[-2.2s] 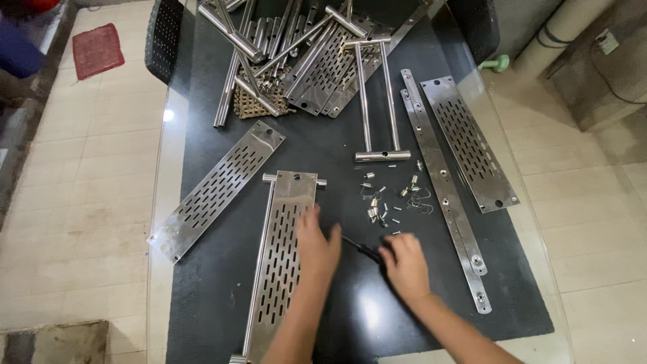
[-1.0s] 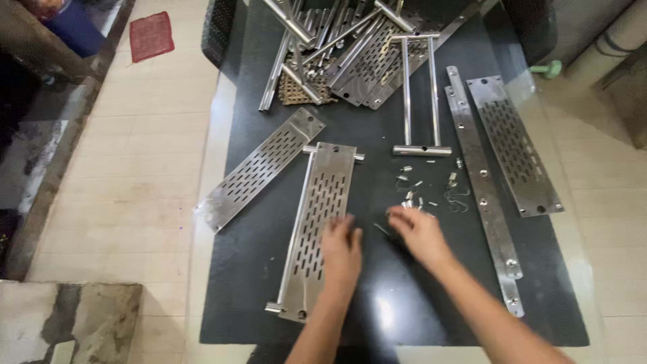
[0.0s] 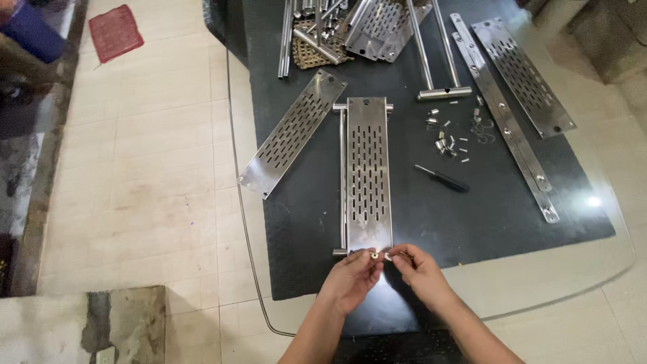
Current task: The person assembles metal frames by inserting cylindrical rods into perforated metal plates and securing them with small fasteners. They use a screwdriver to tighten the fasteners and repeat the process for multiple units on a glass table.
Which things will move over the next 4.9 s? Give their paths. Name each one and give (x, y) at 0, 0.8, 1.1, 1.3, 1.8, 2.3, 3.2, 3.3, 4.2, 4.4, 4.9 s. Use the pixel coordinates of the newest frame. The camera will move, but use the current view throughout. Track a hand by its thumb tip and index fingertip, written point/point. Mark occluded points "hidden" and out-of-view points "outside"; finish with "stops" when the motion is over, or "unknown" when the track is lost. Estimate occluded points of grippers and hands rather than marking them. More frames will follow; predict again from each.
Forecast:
small cylindrical metal spacer: (388, 257) (408, 253) (415, 248) (411, 249) (404, 251) (396, 252) (402, 249) (404, 247) hidden hidden hidden
left hand: (365, 253)/(372, 252) (381, 258)/(386, 261) (375, 271)/(376, 255) (373, 258)/(377, 249) (369, 260)/(370, 256) (394, 259)/(393, 249) (384, 268)/(377, 262) (378, 266)/(375, 264) (368, 257)/(374, 257) (368, 258)/(376, 257) (377, 258)/(384, 255)
right hand: (394, 258)/(389, 252) (414, 254)/(404, 250) (421, 249)/(412, 249) (416, 250)/(411, 250) (409, 252)/(406, 257) (402, 254)/(395, 254) (407, 250)/(401, 247) (409, 248)/(402, 246) (395, 253)/(392, 246) (395, 255)/(392, 247) (399, 256)/(393, 249)

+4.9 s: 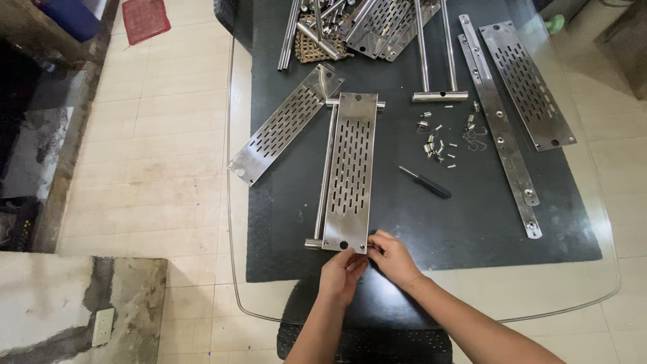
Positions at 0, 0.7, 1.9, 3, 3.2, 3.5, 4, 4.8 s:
right hand: (368, 251)/(364, 243) (385, 243)/(374, 226) (377, 226)/(373, 218) (356, 241)/(356, 236) (368, 224)/(371, 221) (355, 235)/(361, 230) (365, 251)/(369, 245) (369, 253)/(366, 244)

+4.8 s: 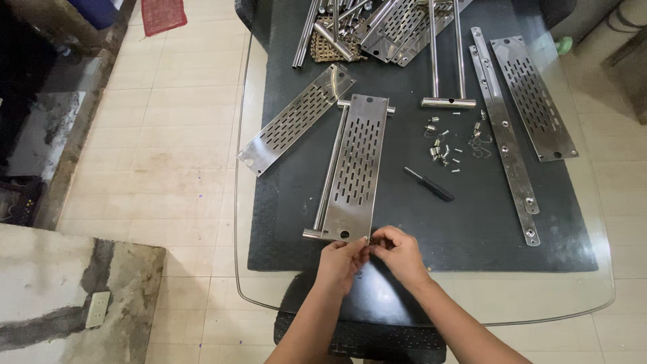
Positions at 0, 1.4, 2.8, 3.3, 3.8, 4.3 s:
perforated steel plate: (358, 166) (354, 161) (350, 155) (351, 156) (352, 156) (356, 161)
left hand: (361, 239)/(361, 240) (355, 231)/(356, 233) (349, 226)/(353, 226) (349, 229)/(353, 230) (351, 229)/(353, 231) (355, 234)/(351, 234)
right hand: (373, 248)/(371, 239) (370, 239)/(368, 232) (377, 238)/(373, 226) (375, 239)/(373, 227) (376, 239)/(373, 228) (373, 238)/(370, 231)

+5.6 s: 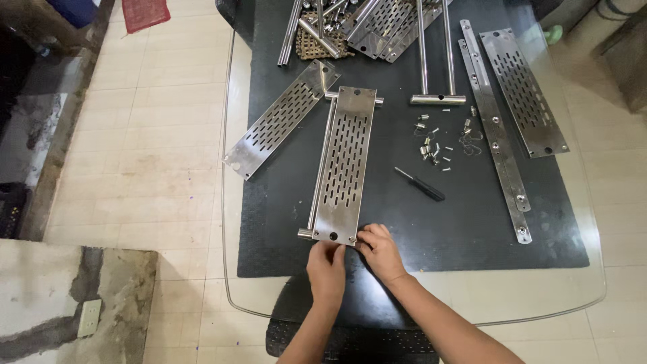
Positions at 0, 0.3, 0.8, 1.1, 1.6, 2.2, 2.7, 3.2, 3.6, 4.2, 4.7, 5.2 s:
black-handled screwdriver: (420, 184) (420, 184) (418, 182) (412, 189) (358, 234) (344, 248) hidden hidden hidden hidden hidden hidden
left hand: (340, 247)/(336, 245) (353, 246)/(350, 233) (357, 246)/(350, 236) (358, 247)/(351, 238) (360, 247)/(355, 236) (358, 245)/(354, 237) (360, 242)/(356, 235) (361, 245)/(356, 235) (361, 247)/(355, 236) (356, 249)/(352, 236) stops
right hand: (358, 245)/(357, 235) (358, 245)/(357, 236) (414, 208)/(422, 192) (421, 202)/(420, 185) (380, 230)/(359, 224) (365, 243)/(351, 239) (361, 248)/(347, 241) (357, 240)/(351, 232) (353, 237)/(347, 227) (350, 248)/(343, 237) (356, 244)/(348, 233) (349, 248)/(342, 236)

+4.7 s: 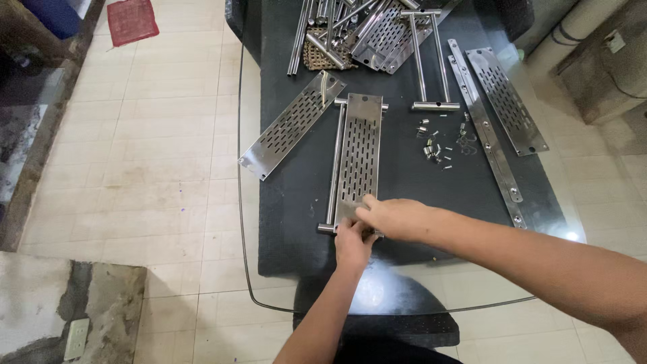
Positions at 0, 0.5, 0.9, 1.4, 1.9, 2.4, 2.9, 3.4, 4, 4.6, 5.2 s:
left hand: (375, 237)/(370, 227) (376, 234)/(368, 228) (373, 235)/(367, 230) (372, 238)/(368, 231) (372, 238)/(367, 231) (372, 236)/(367, 228) (372, 238)/(367, 231) (372, 238)/(367, 228) (353, 226)/(347, 212) (341, 217)/(330, 215) (341, 216)/(331, 216)
right hand: (381, 228)/(373, 219) (376, 232)/(368, 221) (373, 230)/(368, 218) (373, 227)/(371, 217) (381, 232)/(370, 220) (379, 232)/(368, 219) (380, 228)/(371, 220) (379, 227)/(376, 221) (386, 224)/(379, 220) (390, 223)/(389, 212) (383, 225)/(389, 218)

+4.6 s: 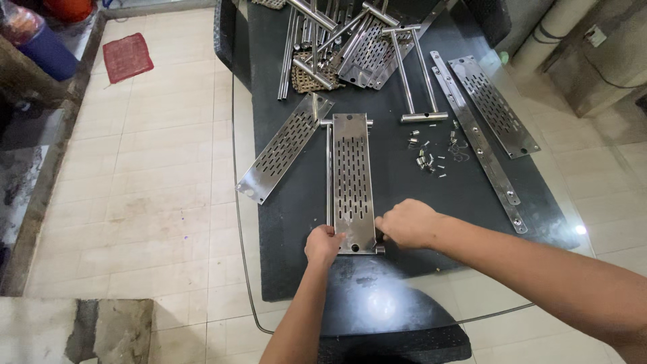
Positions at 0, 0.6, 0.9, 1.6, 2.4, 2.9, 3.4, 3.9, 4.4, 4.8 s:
black-handled screwdriver: (380, 237) (378, 237) (387, 231) (417, 193) (426, 200) (417, 200) stops
small cylindrical metal spacer: hidden hidden hidden hidden (420, 164) (421, 190) (380, 235) (357, 252) (352, 253) (331, 252)
left hand: (344, 236)/(334, 234) (344, 235)/(334, 235) (343, 234)/(334, 234) (412, 191)/(404, 181) (421, 166)/(417, 159) (423, 197)/(418, 187) (382, 236)/(380, 228) (354, 253)/(352, 247) (347, 256)/(352, 251) (332, 256)/(333, 245)
right hand: (392, 239)/(390, 229) (385, 242)/(390, 235) (393, 230)/(398, 221) (435, 205)/(432, 190) (436, 205)/(433, 190) (425, 190)/(416, 187) (383, 231)/(381, 238) (359, 247)/(362, 252) (366, 241)/(367, 246) (371, 237)/(371, 240)

